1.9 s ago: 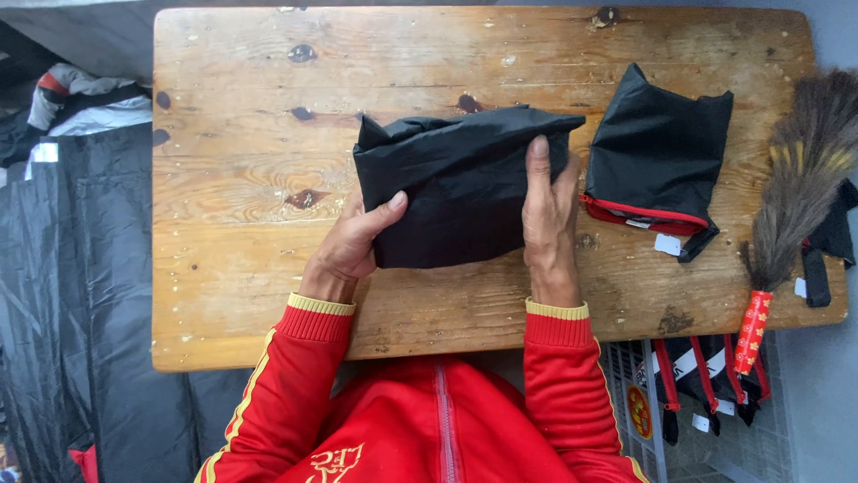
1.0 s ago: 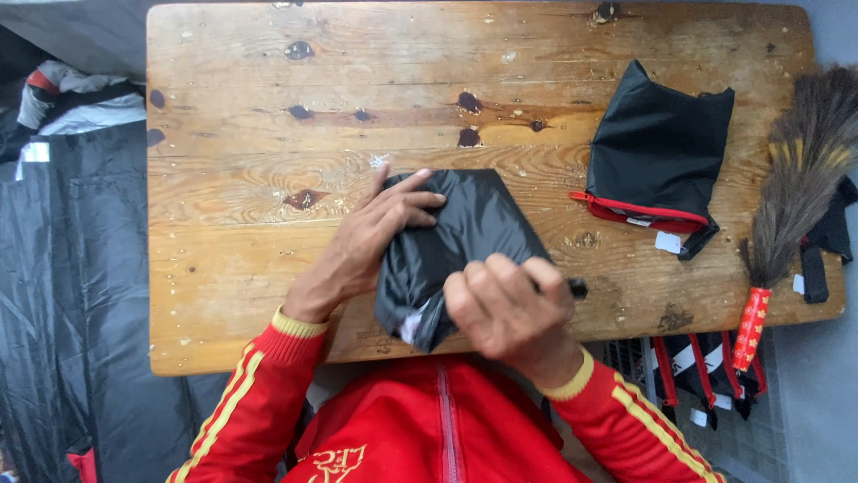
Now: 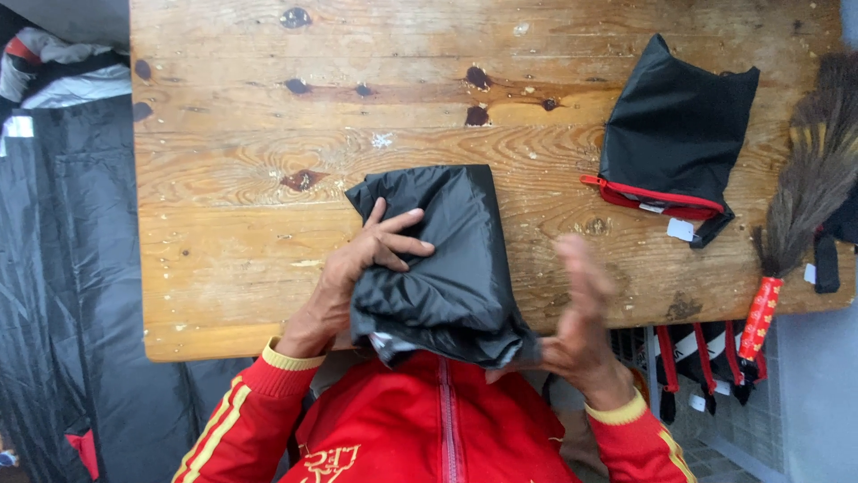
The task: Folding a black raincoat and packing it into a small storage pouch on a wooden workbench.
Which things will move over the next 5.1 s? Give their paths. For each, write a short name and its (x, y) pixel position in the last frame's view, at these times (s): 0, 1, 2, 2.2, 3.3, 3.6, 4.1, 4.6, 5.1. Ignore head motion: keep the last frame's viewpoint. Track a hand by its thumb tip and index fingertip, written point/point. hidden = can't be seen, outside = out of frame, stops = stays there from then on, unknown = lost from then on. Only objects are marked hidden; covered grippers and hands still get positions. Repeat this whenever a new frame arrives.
folded black raincoat: (440, 263) (425, 233) (422, 229) (420, 227) (427, 229) (430, 236) (420, 250) (427, 240) (631, 235)
left hand: (402, 265)/(406, 270) (400, 258)/(385, 266) (395, 243)/(364, 241) (396, 239)/(350, 223) (415, 237)/(343, 184) (438, 257)/(398, 218) (418, 305)/(381, 221) (424, 271)/(386, 205) (611, 265)/(593, 173)
right hand: (489, 363)/(577, 262) (446, 260)/(481, 272) (437, 260)/(468, 269) (443, 252)/(471, 269) (437, 263)/(515, 201) (443, 287)/(517, 206) (446, 322)/(507, 223) (432, 293)/(466, 236) (614, 289)/(678, 255)

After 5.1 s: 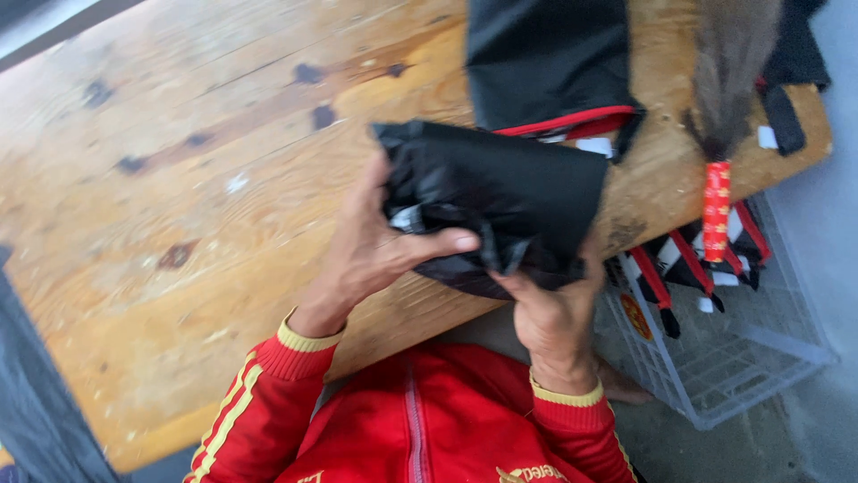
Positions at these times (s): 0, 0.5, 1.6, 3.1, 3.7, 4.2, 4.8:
folded black raincoat: (489, 201) (620, 171) (304, 255) (431, 257) (376, 263) (327, 266) (313, 270)
black pouch with red zipper: (550, 64) (549, 54) (341, 148) (312, 146) (249, 153) (235, 151) (254, 140)
left hand: (473, 246)/(426, 148) (510, 125)/(501, 111) (295, 301)/(278, 263) (328, 241)/(318, 239) (292, 245)/(284, 246) (261, 227)/(271, 196) (267, 242)/(252, 206)
right hand: (493, 266)/(550, 203) (625, 228)/(688, 185) (338, 342)/(395, 196) (433, 279)/(449, 222) (375, 283)/(369, 237) (356, 277)/(329, 206) (357, 280)/(281, 239)

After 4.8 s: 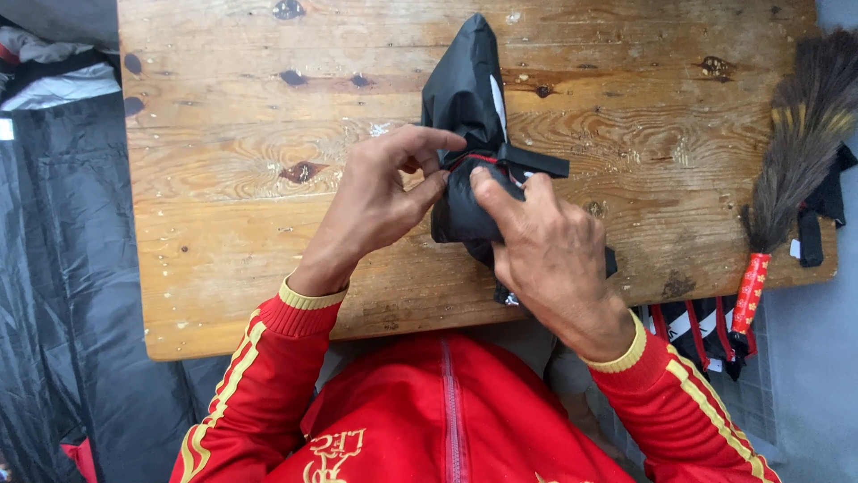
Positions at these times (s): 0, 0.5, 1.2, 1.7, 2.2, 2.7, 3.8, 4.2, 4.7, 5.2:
folded black raincoat: (476, 215) (522, 199) (564, 250) (527, 258) (530, 234) (548, 244) (544, 249) (557, 246) (523, 246) (521, 236)
black pouch with red zipper: (466, 94) (494, 84) (500, 111) (500, 111) (500, 111) (500, 111) (537, 122) (492, 119) (503, 120) (494, 101)
left hand: (448, 178)/(463, 142) (487, 214)/(445, 185) (520, 242)/(514, 235) (513, 242)/(496, 210) (545, 258)/(495, 197) (561, 241)/(511, 186) (520, 179)/(531, 171) (529, 201)/(538, 194) (488, 184)/(496, 183) (450, 192)/(469, 187)
right hand: (502, 238)/(472, 178) (520, 211)/(538, 137) (593, 244)/(616, 179) (530, 275)/(589, 190) (542, 253)/(597, 199) (495, 301)/(622, 211) (518, 277)/(583, 187) (525, 270)/(589, 191) (503, 290)/(566, 196) (487, 255)/(560, 175)

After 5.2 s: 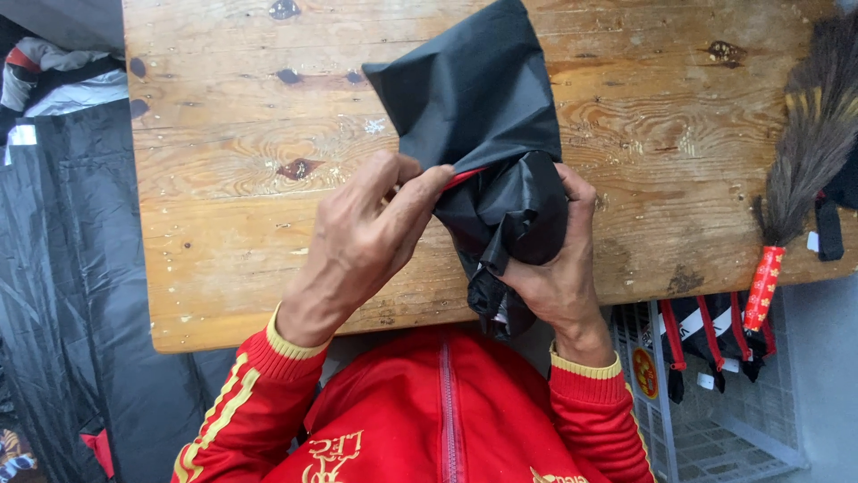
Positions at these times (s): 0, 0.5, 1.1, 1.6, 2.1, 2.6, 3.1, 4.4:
folded black raincoat: (507, 228) (478, 216) (481, 209) (497, 217) (491, 265) (471, 276) (458, 253) hidden
black pouch with red zipper: (472, 91) (425, 78) (470, 88) (478, 85) (458, 151) (438, 149) (401, 131) (431, 120)
left hand: (429, 185)/(447, 179) (432, 166)/(426, 163) (438, 184)/(425, 176) (445, 185)/(461, 177) (468, 242)/(472, 244) (477, 213)/(440, 157) (432, 173)/(410, 145) (417, 193)/(377, 160)
right hand: (474, 249)/(545, 165) (479, 248)/(493, 162) (460, 237)/(495, 159) (500, 232)/(513, 163) (487, 222)/(567, 172) (449, 232)/(529, 144) (470, 241)/(479, 215) (432, 169)/(437, 121)

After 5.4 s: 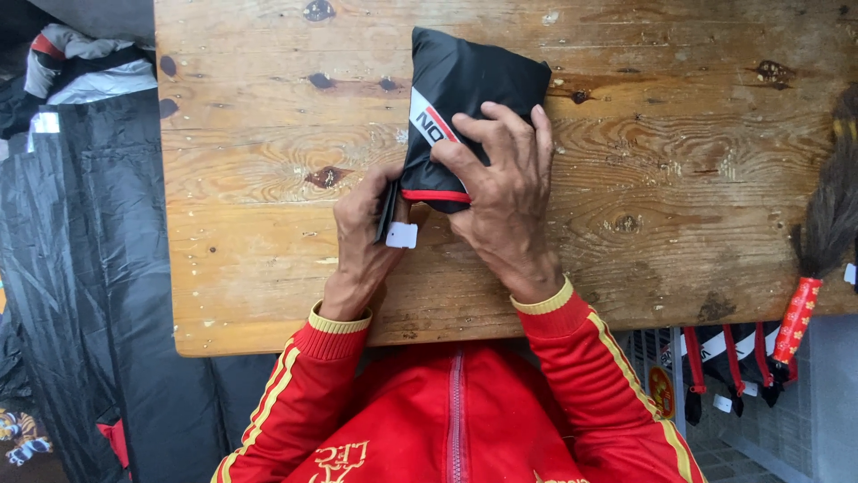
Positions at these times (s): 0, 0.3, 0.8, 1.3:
black pouch with red zipper: (469, 118) (473, 108) (450, 126) (440, 124)
left hand: (401, 189)/(406, 173) (400, 189)/(401, 167) (423, 203)/(438, 158) (425, 173)/(407, 164)
right hand: (450, 172)/(440, 151) (440, 160)/(427, 133) (472, 210)/(507, 118) (448, 180)/(469, 126)

